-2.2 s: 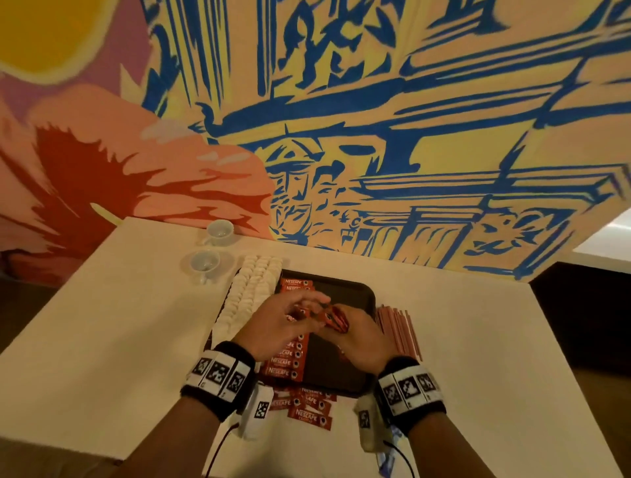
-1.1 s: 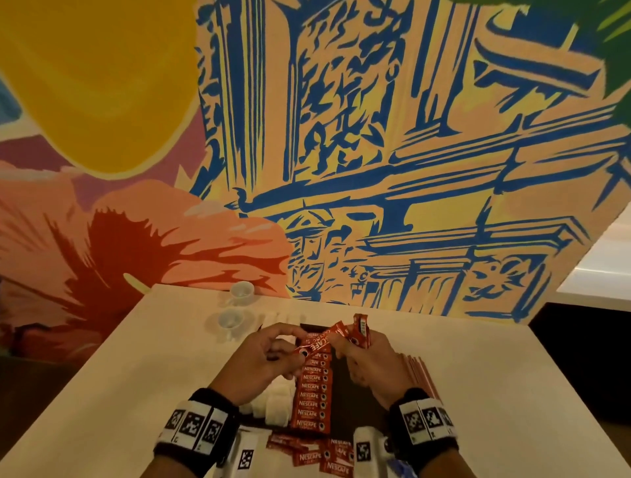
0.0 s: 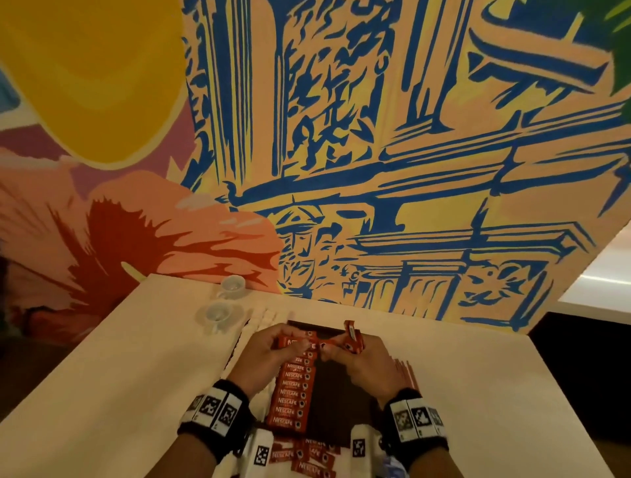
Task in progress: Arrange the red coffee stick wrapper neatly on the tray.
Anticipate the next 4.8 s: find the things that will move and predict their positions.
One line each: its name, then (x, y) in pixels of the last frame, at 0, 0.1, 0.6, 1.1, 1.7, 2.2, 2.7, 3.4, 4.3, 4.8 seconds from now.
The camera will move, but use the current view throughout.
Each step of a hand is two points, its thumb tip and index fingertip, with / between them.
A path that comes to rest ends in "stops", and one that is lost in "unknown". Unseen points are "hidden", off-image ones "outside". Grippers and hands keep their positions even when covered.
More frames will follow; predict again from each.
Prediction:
bunch of red Nescafe sticks: (352, 336) (360, 339) (350, 355) (365, 364) (355, 366) (349, 362) (341, 375) (343, 374) (332, 353) (345, 372)
red Nescafe coffee stick: (314, 340) (316, 349) (312, 373) (296, 409) (295, 409) hidden hidden hidden hidden hidden
red Nescafe coffee stick: hidden hidden hidden hidden hidden hidden (326, 381) (317, 380) (307, 373) (297, 395)
left hand: (306, 344)/(304, 340) (295, 342)/(296, 339) (312, 379)/(317, 361) (289, 398)/(297, 385) (281, 417)/(290, 404) (314, 371)/(313, 364) (323, 368)/(324, 371) (319, 376)/(317, 378) (307, 378)/(312, 360) (289, 395)/(292, 383)
right hand: (327, 343)/(327, 349) (335, 347)/(334, 354) (332, 368)/(339, 378) (358, 380)/(352, 370) (348, 382)/(346, 364) (340, 378)/(340, 368) (332, 398)/(333, 395) (332, 394)/(329, 397) (323, 359)/(325, 376) (343, 381)/(339, 384)

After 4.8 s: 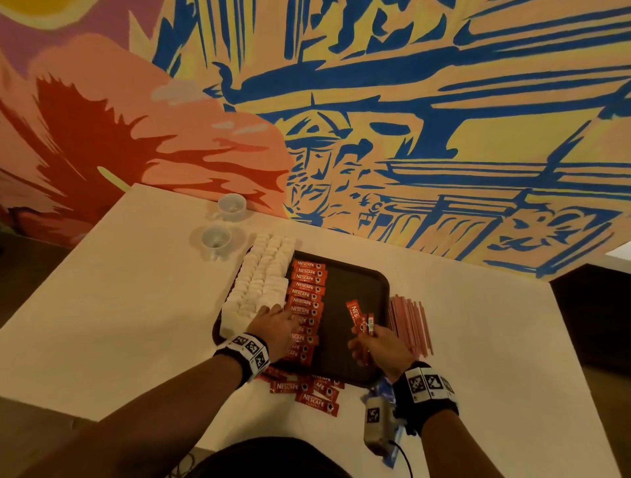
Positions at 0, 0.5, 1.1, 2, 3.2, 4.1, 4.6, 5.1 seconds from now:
bunch of red Nescafe sticks: (360, 320) (350, 327) (326, 324) (354, 318) (351, 331) (396, 384) (385, 405) (365, 391)
red Nescafe coffee stick: hidden hidden hidden hidden hidden (368, 386) (366, 372) (361, 367)
left hand: (296, 335)/(298, 321) (295, 339)/(297, 328) (308, 310)/(313, 305) (316, 315)/(321, 301) (309, 318)/(314, 309) (353, 370)/(354, 367) (346, 384)/(346, 368) (350, 381)/(353, 366)
right hand: (357, 330)/(351, 332) (350, 339)/(345, 337) (324, 334)/(320, 336) (341, 308)/(338, 327) (355, 339)/(351, 331) (400, 388)/(390, 378) (385, 411)/(384, 380) (369, 373)/(364, 366)

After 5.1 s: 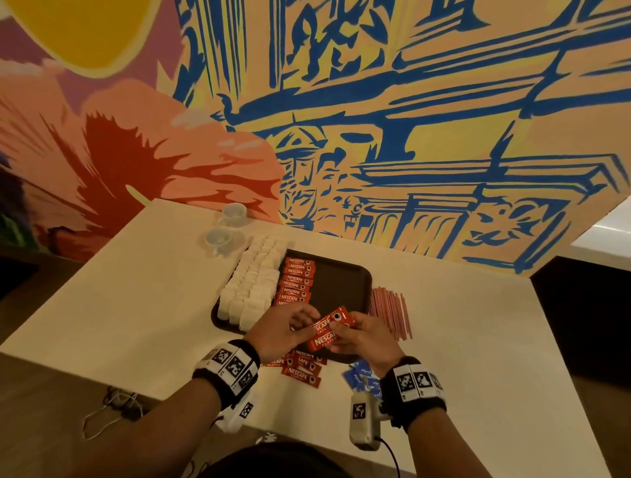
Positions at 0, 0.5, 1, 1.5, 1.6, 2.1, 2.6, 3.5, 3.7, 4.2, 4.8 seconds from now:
bunch of red Nescafe sticks: (328, 337) (318, 307) (302, 299) (295, 308) stops
red Nescafe coffee stick: (327, 320) (285, 276) (288, 280) (298, 288) stops
pile of red Nescafe sticks: (301, 366) (301, 366) (301, 366) (301, 366) (301, 366) (301, 366) (292, 367) (286, 372) (284, 378) (282, 382) (298, 379)
left hand: (316, 329)/(319, 317) (279, 284)/(282, 277) (282, 278)/(283, 277) (288, 288)/(293, 291) (287, 289)/(291, 292) (291, 282)/(294, 282) (262, 344)/(267, 339) (260, 370)/(264, 352) (260, 375)/(262, 355) (256, 377)/(259, 364) (255, 361)/(261, 344)
right hand: (332, 322)/(330, 321) (334, 303)/(322, 301) (317, 305)/(318, 301) (304, 312)/(309, 314) (304, 311)/(307, 313) (316, 306)/(321, 305) (314, 362)/(312, 349) (301, 380)/(305, 360) (292, 385)/(300, 362) (286, 390)/(295, 367) (301, 379)/(307, 361)

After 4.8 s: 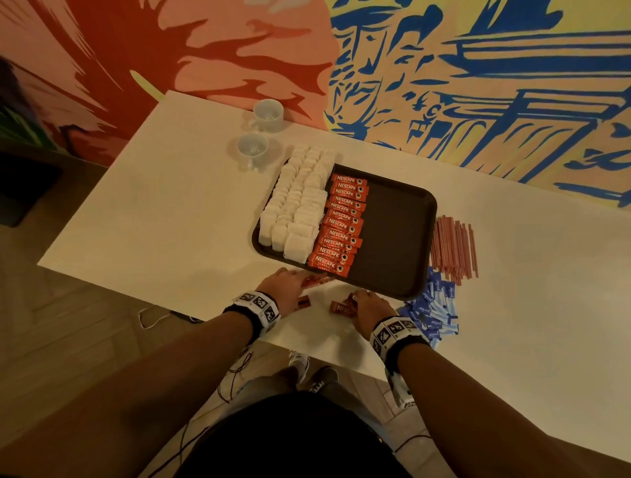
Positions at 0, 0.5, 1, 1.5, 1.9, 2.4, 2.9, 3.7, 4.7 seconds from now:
pile of red Nescafe sticks: (344, 306) (343, 302) (349, 300) (362, 288) (378, 254) (409, 221) (424, 220) (419, 192) (396, 198)
small bunch of red Nescafe sticks: (310, 288) (297, 291) (299, 295) (304, 305) (325, 267) (376, 234) (367, 205) (355, 172) (342, 163)
left hand: (304, 292)/(308, 274) (289, 283)/(286, 275) (295, 299)/(288, 291) (292, 310)/(291, 296) (329, 272)/(324, 269) (398, 241)/(391, 225) (365, 209)/(377, 215) (362, 192)/(365, 187) (335, 165)/(338, 160)
right hand: (353, 313)/(358, 294) (338, 307)/(351, 288) (348, 310)/(353, 295) (363, 296)/(361, 292) (353, 247)/(351, 248) (390, 208)/(372, 210) (419, 189)/(401, 200) (393, 172)/(396, 182) (380, 193)/(382, 199)

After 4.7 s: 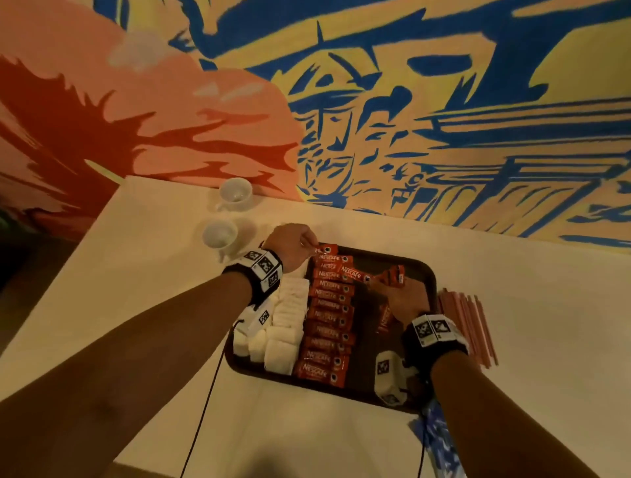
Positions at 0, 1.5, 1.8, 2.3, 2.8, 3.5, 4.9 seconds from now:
pile of red Nescafe sticks: (388, 286) (412, 298) (469, 358) (508, 451) outside (570, 467) (584, 468)
small bunch of red Nescafe sticks: (321, 250) (341, 278) (352, 324) (386, 471) (408, 428) (392, 429) (383, 454)
red Nescafe coffee stick: hidden hidden (446, 377) (449, 449) (412, 424) outside (463, 472)
left hand: (314, 253)/(316, 249) (369, 280)/(374, 276) (448, 417)/(440, 373) outside/(461, 460) (389, 469)/outside (448, 458)/outside outside/(417, 473)
right hand: (369, 281)/(372, 288) (403, 272)/(406, 282) (464, 338)/(452, 328) (498, 454)/(473, 409) outside/(476, 475) (524, 454)/(514, 440) (512, 466)/(477, 453)

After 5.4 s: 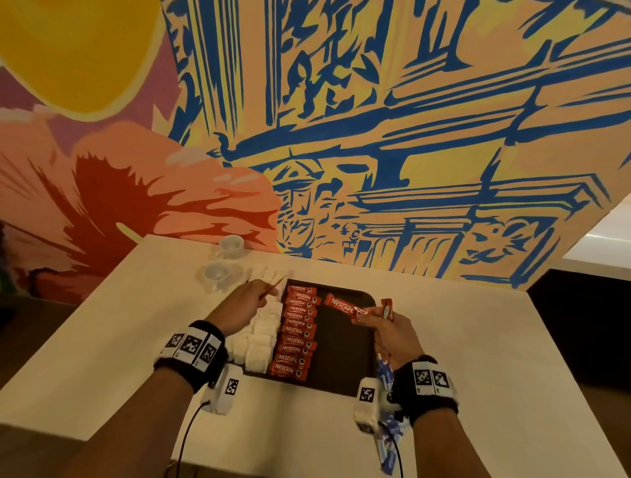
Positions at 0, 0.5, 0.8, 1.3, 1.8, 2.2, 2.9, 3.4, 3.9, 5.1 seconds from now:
pile of red Nescafe sticks: (386, 310) (353, 308) (338, 310) (328, 308) (326, 292) (315, 290) (309, 297) (327, 301) (322, 317) (306, 326)
small bunch of red Nescafe sticks: (274, 286) (298, 287) (301, 288) (309, 296) (306, 295) stops
red Nescafe coffee stick: (346, 306) (319, 313) (306, 313) (305, 311) hidden hidden hidden hidden hidden hidden
red Nescafe coffee stick: hidden hidden hidden hidden hidden hidden (293, 295) (289, 294) (244, 304) (308, 309)
left hand: (264, 285)/(275, 297) (282, 284)/(280, 284) (290, 288)/(291, 288) (302, 291)/(302, 293) (311, 277)/(312, 279) (304, 287)/(304, 291) (306, 289)/(302, 306) (296, 288)/(301, 298) (242, 286)/(252, 290) (295, 302)/(298, 309)
right hand: (361, 313)/(357, 315) (335, 312)/(338, 316) (321, 316)/(321, 314) (312, 313)/(313, 312) (326, 299)/(315, 294) (313, 301)/(304, 298) (322, 304)/(314, 283) (339, 304)/(334, 297) (333, 323)/(333, 318) (322, 329)/(319, 325)

